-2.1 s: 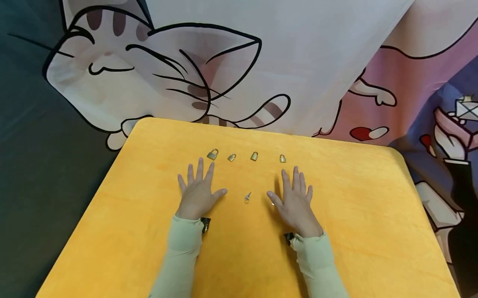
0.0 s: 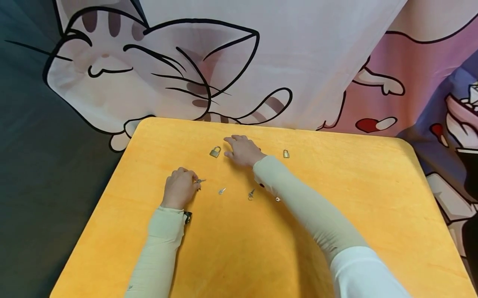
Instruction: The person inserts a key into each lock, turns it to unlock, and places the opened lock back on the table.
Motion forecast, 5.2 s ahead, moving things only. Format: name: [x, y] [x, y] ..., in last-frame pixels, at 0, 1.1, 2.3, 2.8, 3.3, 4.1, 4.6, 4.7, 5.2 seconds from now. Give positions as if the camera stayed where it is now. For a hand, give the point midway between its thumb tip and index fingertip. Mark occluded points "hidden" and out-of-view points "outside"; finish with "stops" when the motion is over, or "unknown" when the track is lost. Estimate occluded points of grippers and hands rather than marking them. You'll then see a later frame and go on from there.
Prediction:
large brass padlock: [215, 152] [214, 153] [218, 154] [228, 154] [234, 153] [251, 156] [257, 159] stops
keys on a ring: [199, 181] [203, 181] [206, 175] [208, 171] [219, 166] [232, 163] [245, 162] [246, 162] [249, 164]
left hand: [197, 185] [199, 183] [200, 177] [205, 173] [215, 168] [230, 164] [242, 164] [243, 164] [247, 165]
right hand: [223, 146] [211, 152] [215, 154] [224, 153] [231, 151] [249, 153] [256, 155] stops

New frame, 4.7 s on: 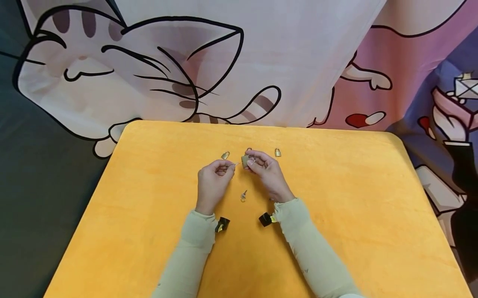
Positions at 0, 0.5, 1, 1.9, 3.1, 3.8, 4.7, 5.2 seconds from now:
left hand: [233, 165] [237, 166] [238, 168] [239, 170] stops
right hand: [246, 156] [247, 158] [247, 159] [246, 162] stops

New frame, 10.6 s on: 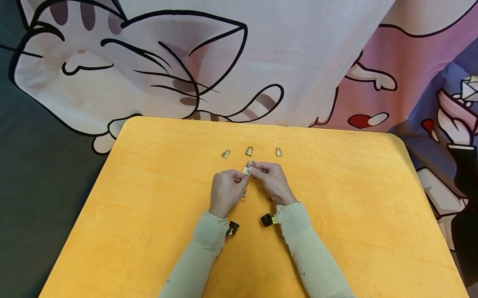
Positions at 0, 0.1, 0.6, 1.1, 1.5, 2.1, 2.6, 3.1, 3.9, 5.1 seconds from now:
large brass padlock: [247, 170] [247, 170] [247, 170] [247, 170] [248, 170] [247, 171] [247, 171] [246, 172] [242, 171] [232, 170]
left hand: [247, 179] [247, 179] [247, 178] [247, 179] [247, 179] [247, 179] [247, 180] [246, 181] [245, 175] [233, 171]
right hand: [248, 168] [248, 168] [248, 168] [248, 168] [248, 167] [248, 165] [247, 167] [247, 167] [245, 168] [236, 165]

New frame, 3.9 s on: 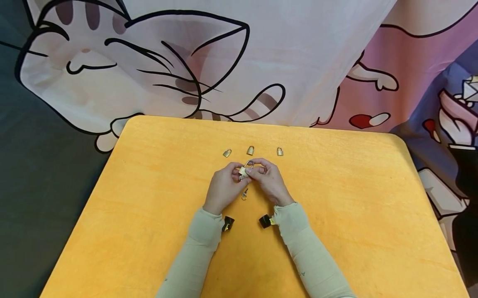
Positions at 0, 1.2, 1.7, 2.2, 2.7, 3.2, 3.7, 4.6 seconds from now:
large brass padlock: [243, 171] [233, 169] [221, 163] [201, 147] stops
keys on a ring: hidden [231, 175] [217, 169] hidden hidden hidden [199, 154] [199, 154]
left hand: [246, 174] [235, 170] [221, 165] [199, 149] [200, 148] [199, 150] [197, 160] [213, 196]
right hand: [246, 167] [237, 164] [238, 165] [241, 164] [244, 164] [243, 154] [229, 147] [225, 151]

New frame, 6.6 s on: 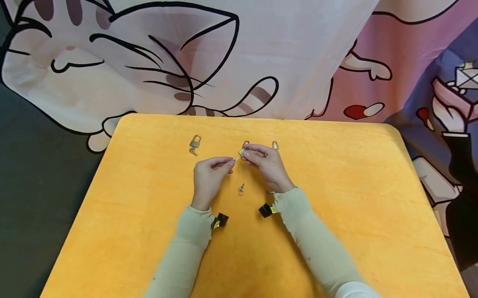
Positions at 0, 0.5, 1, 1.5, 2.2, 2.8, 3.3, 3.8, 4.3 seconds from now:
small brass padlock: [243, 153] [248, 158] [248, 159] [248, 160] [247, 161] stops
small silver key: [236, 160] [241, 162] [243, 164] [243, 165] [245, 166] [247, 167] stops
left hand: [233, 160] [237, 163] [240, 165] [241, 166] [243, 167] [247, 173] stops
right hand: [244, 148] [249, 155] [250, 157] [250, 158] stops

